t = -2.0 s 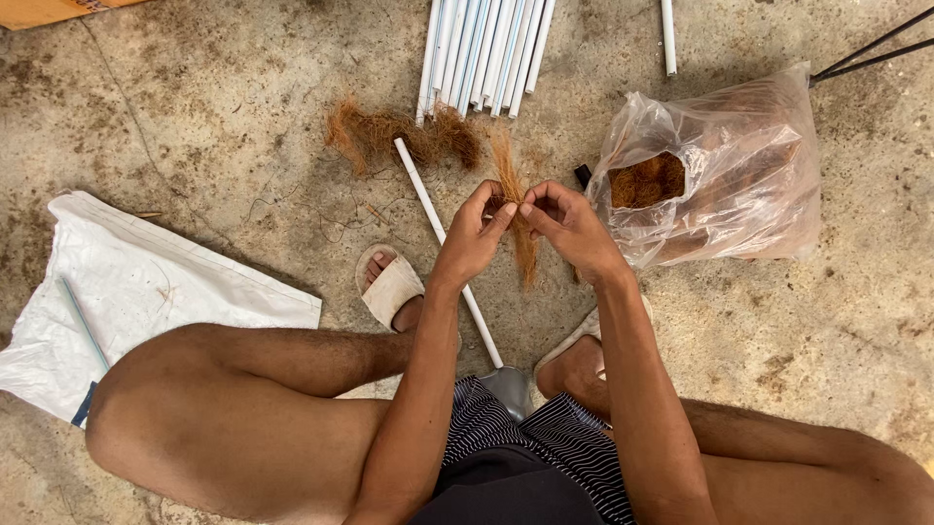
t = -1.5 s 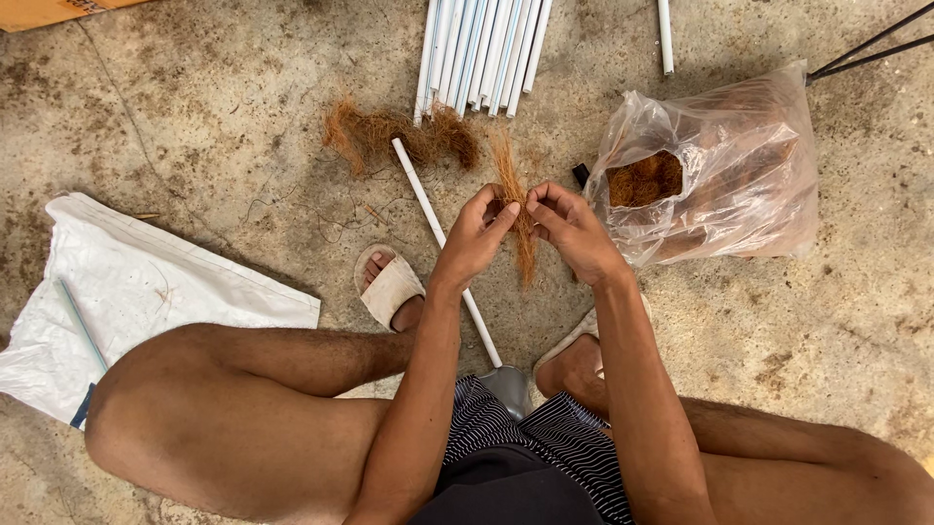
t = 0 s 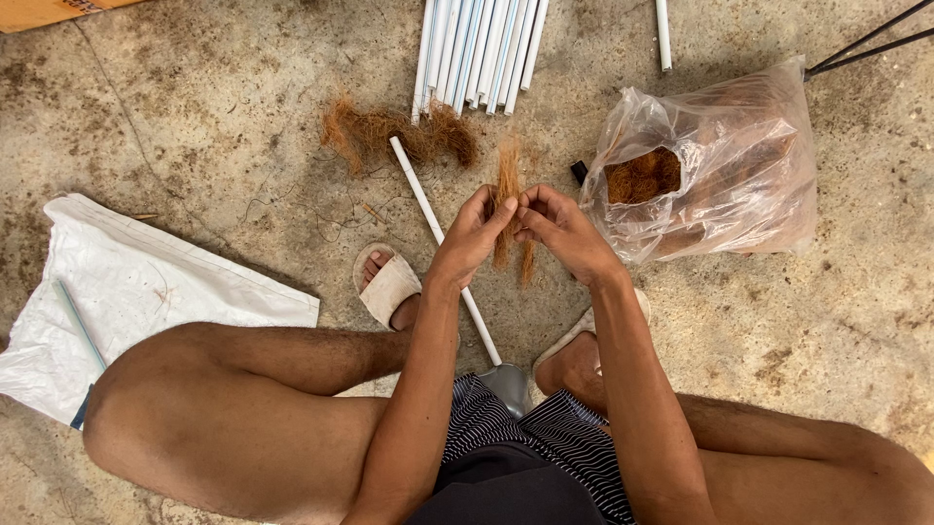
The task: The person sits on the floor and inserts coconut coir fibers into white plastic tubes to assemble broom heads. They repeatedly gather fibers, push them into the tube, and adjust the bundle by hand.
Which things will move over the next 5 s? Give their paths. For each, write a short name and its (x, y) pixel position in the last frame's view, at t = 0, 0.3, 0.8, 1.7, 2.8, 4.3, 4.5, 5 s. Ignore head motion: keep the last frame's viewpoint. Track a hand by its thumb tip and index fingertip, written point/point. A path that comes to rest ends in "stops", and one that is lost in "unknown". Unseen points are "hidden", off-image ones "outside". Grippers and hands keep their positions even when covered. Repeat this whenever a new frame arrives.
coir fiber bundle: (506, 201) (506, 204) (514, 212) (504, 188) (468, 190) (412, 201) (428, 202) (453, 210)
thin wisp of coir fibers: hidden hidden hidden hidden (615, 167) (554, 193) (543, 180) (546, 207)
left hand: (511, 204)/(507, 190) (508, 202)/(517, 194) (506, 197)/(516, 200) (520, 210)/(490, 170) (475, 198)/(476, 186) (398, 182)/(428, 192) (426, 183)/(453, 193) (452, 193)/(458, 187)
right hand: (518, 216)/(515, 217) (519, 219)/(517, 218) (528, 215)/(529, 216) (521, 220)/(526, 206) (656, 167)/(662, 166) (562, 226)/(565, 223) (550, 210)/(552, 207) (552, 233)/(556, 214)

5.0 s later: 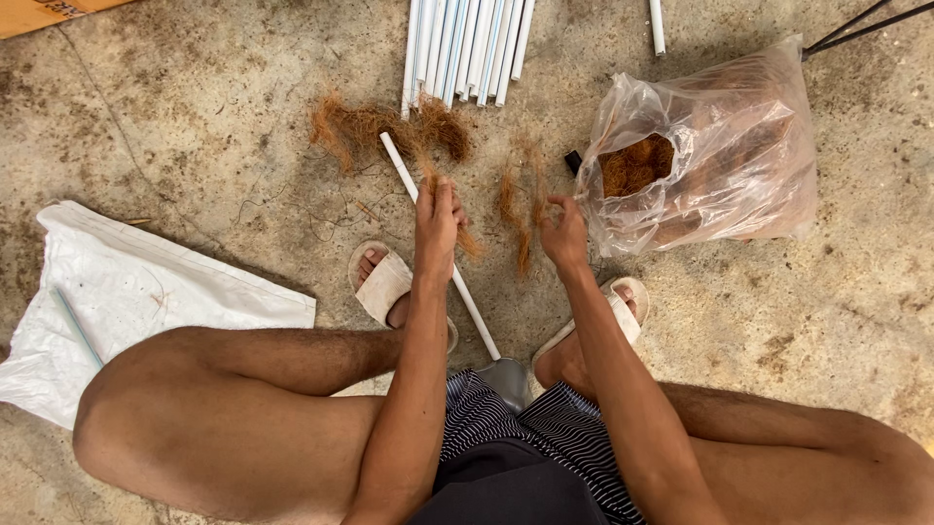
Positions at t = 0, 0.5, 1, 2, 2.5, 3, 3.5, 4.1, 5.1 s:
coir fiber bundle: (445, 204) (470, 193) (470, 206) (504, 200) (481, 211) (501, 204) (519, 197) (468, 184) (441, 216)
black thread spool: (574, 162) (574, 162) (574, 162) (574, 162) (574, 162) (574, 162) (574, 162) (574, 162) (545, 108)
left hand: (444, 188)/(450, 181) (444, 176)/(480, 193) (439, 174)/(449, 156) (463, 194)/(525, 162) (455, 196)/(501, 169) (527, 211)/(521, 200) (533, 208)/(538, 220) (472, 203)/(484, 212) (468, 154)/(465, 132)
right hand: (548, 222)/(551, 203) (472, 222)/(478, 211) (495, 226)/(500, 243) (533, 166)/(522, 126) (514, 171)/(501, 136) (551, 142)/(550, 123) (544, 142)/(527, 160) (573, 172)/(566, 165) (555, 116)/(545, 96)

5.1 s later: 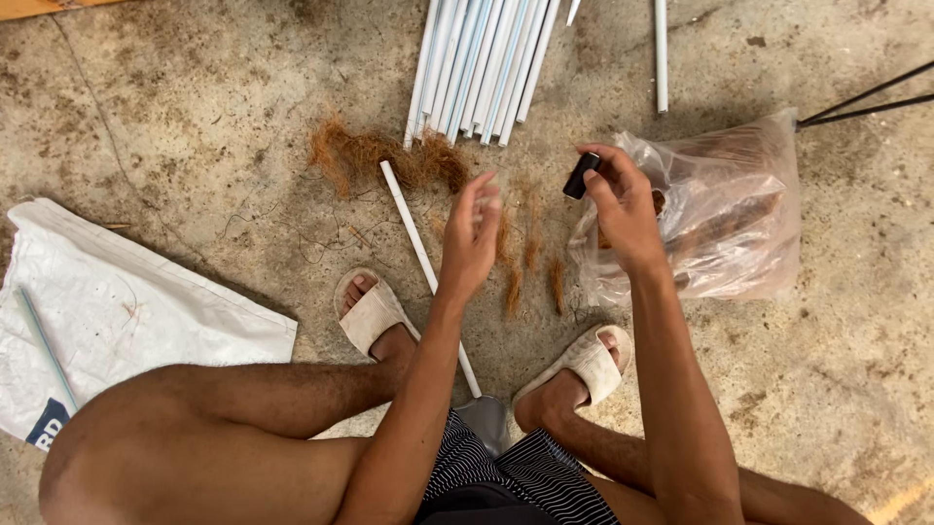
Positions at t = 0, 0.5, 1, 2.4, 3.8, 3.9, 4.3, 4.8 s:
coir fiber bundle: (456, 257) (442, 269) stops
black thread spool: (582, 175) (618, 247) (632, 265) (599, 249) (528, 274) (502, 272) (495, 279) (517, 279)
left hand: (494, 204)/(492, 179) (537, 274)/(539, 296) (476, 254)/(487, 265) (576, 243)/(588, 239) (531, 268)/(539, 257) (509, 265)/(518, 253) (490, 263)/(501, 252) (503, 260)/(512, 258)
right hand: (587, 179)/(578, 158) (621, 229)/(599, 207) (646, 245)/(623, 226) (585, 210)/(589, 219) (585, 233)/(572, 247) (588, 234)/(569, 237) (550, 277)/(514, 241) (511, 289)/(516, 263)

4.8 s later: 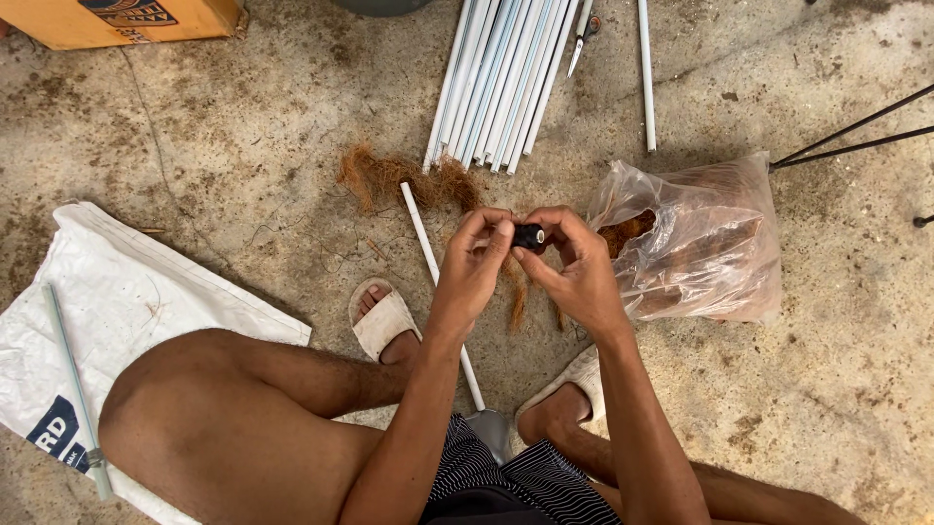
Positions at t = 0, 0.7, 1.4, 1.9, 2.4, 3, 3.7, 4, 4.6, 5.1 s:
coir fiber bundle: (438, 274) (438, 274) (438, 274) (438, 274) (438, 274) (438, 274) (438, 274) (443, 265) (465, 228) (424, 258)
white plastic tube: (442, 296) (442, 296) (442, 296) (442, 296) (423, 274) (429, 271) (454, 290) (446, 276) (485, 253) (477, 253)
black thread spool: (524, 236) (560, 253) (560, 246) (485, 257) (466, 246) (498, 299) (538, 366) stops
left hand: (511, 225)/(518, 228) (502, 227)/(505, 224) (489, 233)/(490, 238) (417, 237)/(405, 239) (417, 245)/(401, 243) (421, 223)/(416, 228) (447, 214)/(458, 213) (466, 228)/(483, 229) (450, 265)/(504, 220) (450, 224)/(496, 210)
right hand: (517, 253)/(522, 229) (527, 256)/(522, 264) (567, 212)/(553, 231) (466, 265)/(479, 265) (456, 252)/(471, 253) (537, 361)/(532, 340) (464, 291)/(482, 277) (464, 277)/(478, 247) (535, 220)/(500, 205) (510, 222)/(480, 212)

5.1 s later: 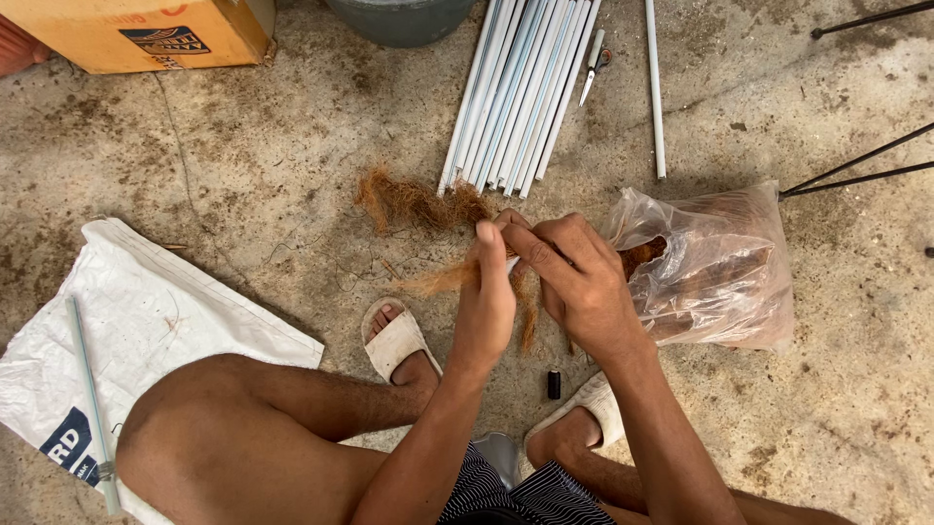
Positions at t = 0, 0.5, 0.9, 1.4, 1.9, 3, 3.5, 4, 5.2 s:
coir fiber bundle: (455, 273) (539, 250) (562, 232) (556, 246) (509, 272) (534, 268) hidden hidden (447, 250)
white plastic tube: (508, 268) (491, 306) (480, 329) hidden hidden hidden hidden hidden (501, 280)
left hand: (481, 241)/(521, 230) (502, 250)/(537, 260) (519, 262)/(538, 278) (480, 275)/(496, 245) (537, 265)/(555, 246) (548, 273)/(545, 281) (595, 251)/(608, 258) (577, 258)/(558, 280) (492, 233)/(483, 262)
right hand: (537, 240)/(509, 230) (528, 273)/(525, 231) (521, 221)/(543, 222) (531, 252)/(521, 248) (502, 268)/(490, 267) (515, 241)/(497, 269) (518, 260)/(521, 259) (517, 276)/(510, 294) (565, 313)/(569, 312)

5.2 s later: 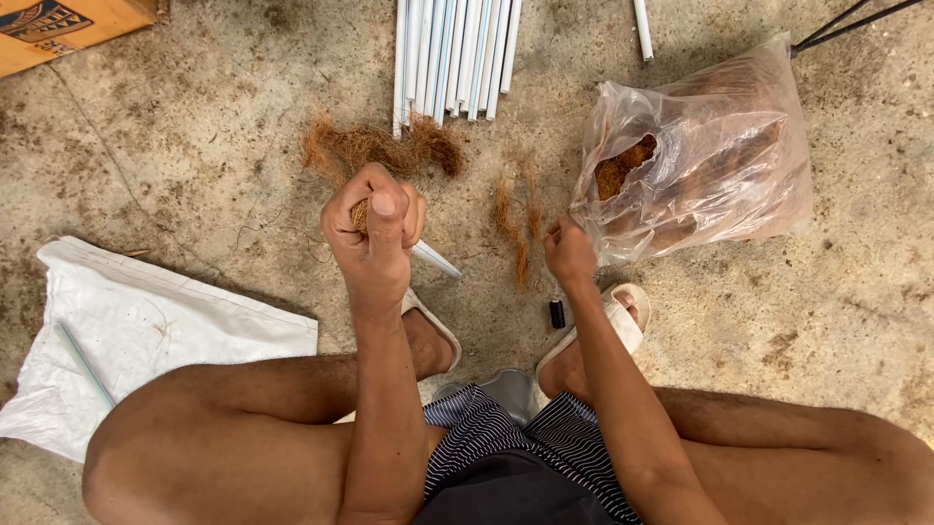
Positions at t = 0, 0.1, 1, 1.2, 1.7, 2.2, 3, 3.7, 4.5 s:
coir fiber bundle: (360, 216) (362, 216) (352, 218) (369, 219) (342, 170) (392, 164) (421, 187) (445, 207) (445, 207)
white plastic tube: (416, 248) (418, 248) (405, 250) (415, 254) (413, 265) (435, 264) (464, 286) (477, 298) (477, 298)
small coir fiber tuft: (502, 209) (502, 209) (502, 209) (502, 209) (502, 209) (502, 209) (524, 197) (511, 195) (522, 206)
left hand: (379, 198)/(393, 229) (385, 199)/(395, 230) (394, 204)/(388, 231) (411, 204)/(402, 235) (369, 150)/(372, 193) (419, 147)/(422, 175) (478, 214)/(460, 195) (496, 207)/(491, 201) (518, 214)/(517, 209)
right hand: (547, 237)/(551, 235) (540, 237)/(548, 234) (508, 238)/(525, 236) (497, 223)/(515, 215) (552, 240)/(557, 233) (496, 218)/(511, 213) (519, 208)/(533, 196) (513, 219)/(516, 201) (524, 221)/(526, 222)

